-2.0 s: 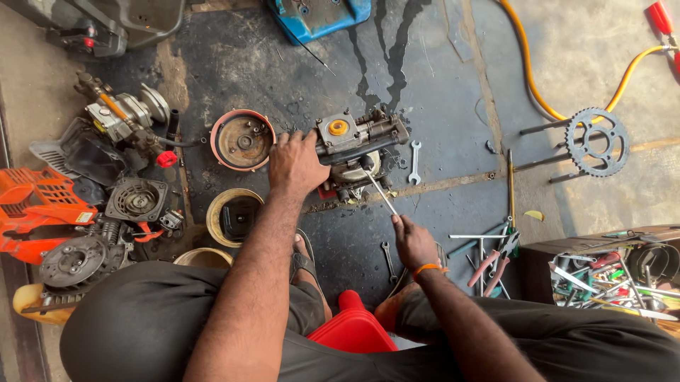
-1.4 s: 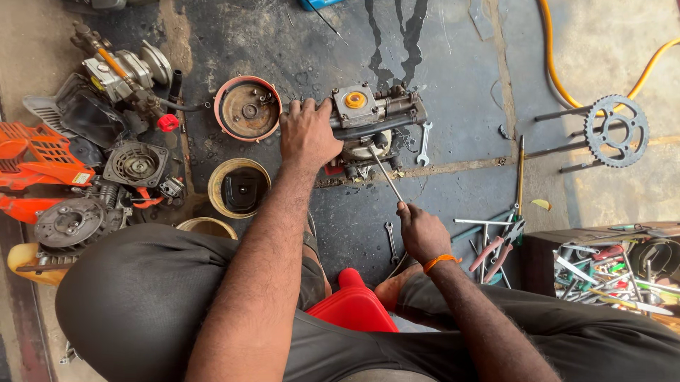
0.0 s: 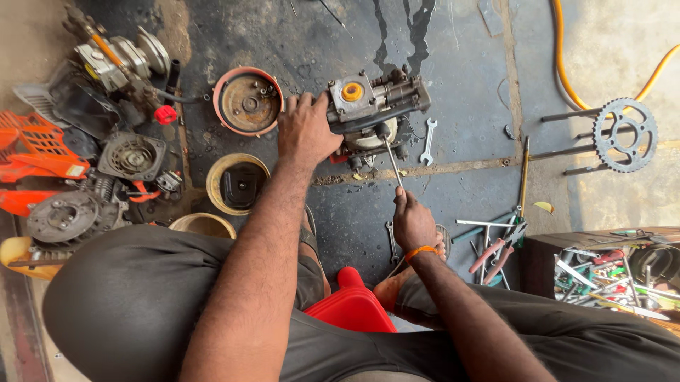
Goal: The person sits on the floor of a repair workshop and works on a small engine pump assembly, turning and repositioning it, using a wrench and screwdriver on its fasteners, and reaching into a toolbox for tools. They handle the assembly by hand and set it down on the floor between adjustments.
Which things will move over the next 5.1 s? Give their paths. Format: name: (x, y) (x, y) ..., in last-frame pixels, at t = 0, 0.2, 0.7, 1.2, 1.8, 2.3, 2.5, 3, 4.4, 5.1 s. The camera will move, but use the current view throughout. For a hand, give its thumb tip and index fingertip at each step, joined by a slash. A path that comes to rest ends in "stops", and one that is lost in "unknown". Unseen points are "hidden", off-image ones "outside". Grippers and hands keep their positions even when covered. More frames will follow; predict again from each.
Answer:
metal pump assembly with yellow cap: (359, 103) (364, 97) (365, 97) (367, 96) (364, 94) (369, 108) (371, 112) (367, 117) stops
green-handled screwdriver: (399, 181) (383, 182) (393, 178) (388, 178) (385, 180) (409, 206) (419, 209) (420, 218) stops
small white engine with red cover: (365, 142) (369, 137) (370, 138) (373, 138) (372, 136) (367, 152) stops
left hand: (337, 140)/(321, 94) (336, 136)/(325, 97) (336, 135)/(327, 99) (339, 135)/(328, 99) (337, 126)/(330, 103) (332, 141)/(332, 107) (334, 141)/(335, 103) (358, 159)/(346, 150) (359, 156)/(350, 157) (337, 147)/(323, 143)
right hand: (400, 191)/(398, 203) (391, 194)/(393, 206) (399, 191)/(397, 205) (394, 190)/(391, 207) (389, 192)/(386, 205) (420, 222)/(418, 222) (435, 220)/(430, 215) (437, 110)/(435, 103) (393, 312)/(394, 223) (365, 302)/(372, 220)

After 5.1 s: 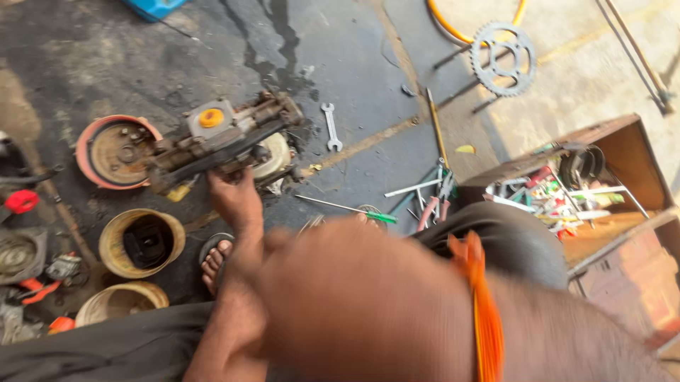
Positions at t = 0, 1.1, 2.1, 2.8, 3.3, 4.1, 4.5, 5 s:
metal pump assembly with yellow cap: (220, 135) (220, 135) (220, 135) (220, 135) (234, 134) (226, 129) (352, 121) (388, 149)
left hand: (248, 165)/(233, 165) (270, 160)/(259, 159) (264, 163)/(256, 162) (161, 141)/(186, 149) (197, 133)/(207, 149) (189, 102)/(205, 111) (333, 129)/(313, 113) (379, 184)/(359, 164)
right hand: (254, 352)/(240, 259) (369, 191)/(378, 145) (356, 196)/(360, 146) (353, 136)/(359, 113) (301, 77)/(305, 110) (316, 64)/(328, 84) (415, 52)/(401, 80) (429, 115)/(432, 129)

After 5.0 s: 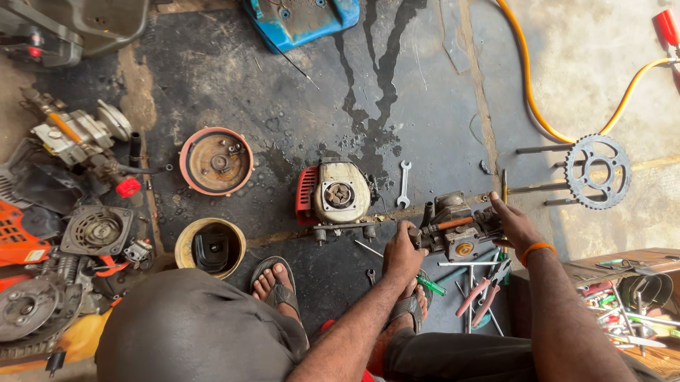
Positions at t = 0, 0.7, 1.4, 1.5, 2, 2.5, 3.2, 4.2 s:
small dark clutch pieces: hidden hidden hidden hidden (357, 168) (362, 155) (319, 146) (329, 144)
left hand: (429, 249)/(414, 224) (441, 244)/(423, 222) (312, 214)/(302, 197) (322, 199)/(290, 165) (339, 154)/(325, 137) (345, 169)/(337, 169) (310, 157)/(300, 164) (317, 156)/(306, 163)
right hand: (495, 196)/(491, 207) (466, 183)/(487, 178) (337, 179)/(349, 175) (335, 183)/(345, 179) (362, 166)/(354, 164) (377, 144)/(371, 149) (362, 180)/(365, 174) (361, 175)/(358, 165)

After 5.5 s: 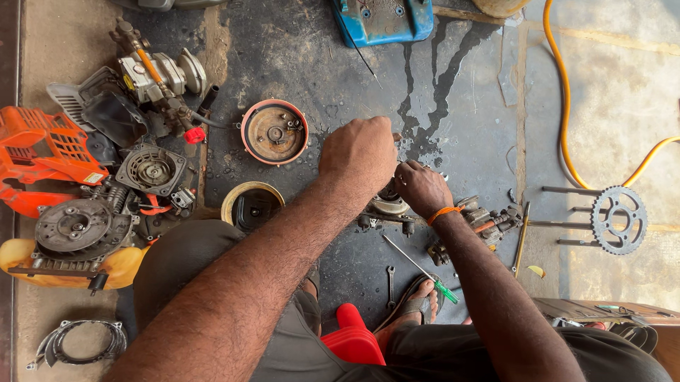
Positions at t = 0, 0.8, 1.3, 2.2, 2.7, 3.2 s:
small dark clutch pieces: (396, 137) (403, 153) (369, 154) (474, 182) (529, 197) (529, 197)
left hand: (389, 147)/(377, 142) (401, 157)/(397, 154) (375, 169)/(370, 173) (383, 164)/(359, 133) (407, 177)/(386, 136) (318, 174)/(306, 127)
right hand: (394, 177)/(398, 176) (415, 162)/(416, 152) (390, 179)/(388, 161) (549, 176)/(542, 179) (663, 192)/(661, 191) (473, 321)/(466, 317)

